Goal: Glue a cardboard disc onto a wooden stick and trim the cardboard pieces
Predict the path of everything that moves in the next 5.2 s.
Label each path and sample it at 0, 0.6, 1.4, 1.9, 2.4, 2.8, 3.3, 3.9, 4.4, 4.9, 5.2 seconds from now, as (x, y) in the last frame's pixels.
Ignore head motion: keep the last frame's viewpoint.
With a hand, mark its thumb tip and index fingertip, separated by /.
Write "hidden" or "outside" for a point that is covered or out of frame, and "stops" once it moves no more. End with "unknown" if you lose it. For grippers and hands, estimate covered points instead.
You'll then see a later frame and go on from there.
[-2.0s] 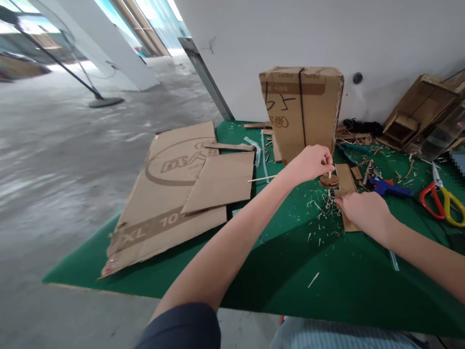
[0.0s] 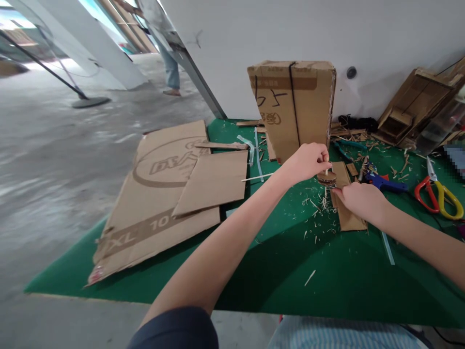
rectangular cardboard strip: (347, 195) (348, 197) (350, 197) (350, 200) (350, 200) (351, 200) (351, 199) (351, 200) (352, 200) (352, 200) (354, 205)

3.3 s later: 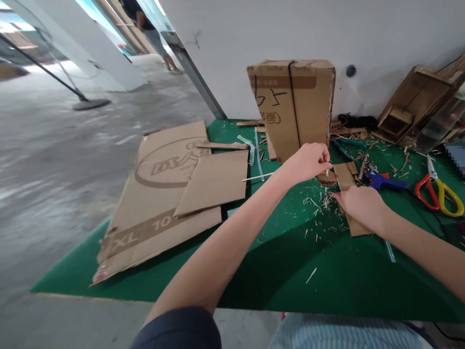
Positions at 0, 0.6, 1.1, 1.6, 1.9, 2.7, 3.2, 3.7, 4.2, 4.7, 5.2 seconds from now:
rectangular cardboard strip: (351, 198) (351, 199) (352, 199) (352, 199) (354, 204) (354, 203) (355, 208) stops

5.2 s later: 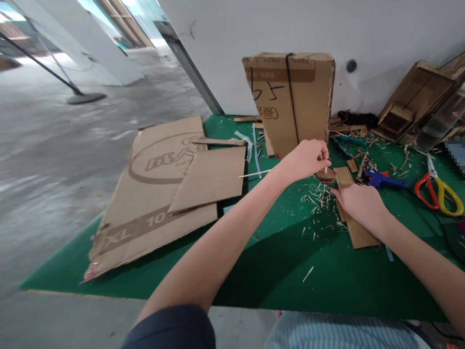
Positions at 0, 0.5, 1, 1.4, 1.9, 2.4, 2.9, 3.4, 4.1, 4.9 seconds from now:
rectangular cardboard strip: (354, 207) (354, 211) (355, 214) (354, 210) (356, 214) stops

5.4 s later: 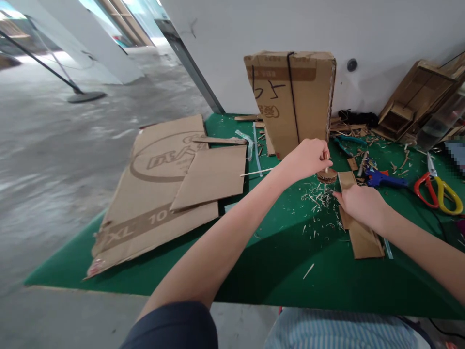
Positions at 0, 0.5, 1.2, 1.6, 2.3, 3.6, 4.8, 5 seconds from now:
right hand: (336, 194)/(349, 201) (335, 192)/(350, 201) (336, 193)/(352, 204) (335, 194)/(350, 201) (336, 194)/(352, 205) (335, 194)/(347, 198) (337, 195)/(343, 196) (336, 194)/(342, 194)

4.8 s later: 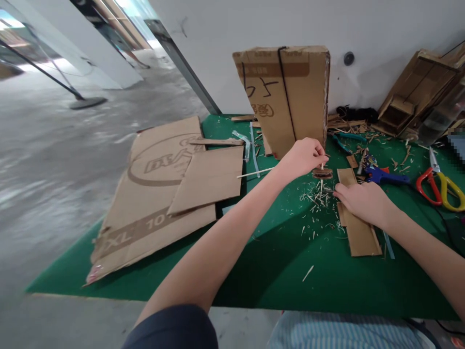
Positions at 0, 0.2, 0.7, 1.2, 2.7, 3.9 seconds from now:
small craft knife: (332, 191) (332, 191) (332, 192) (330, 191) (335, 182) (338, 180)

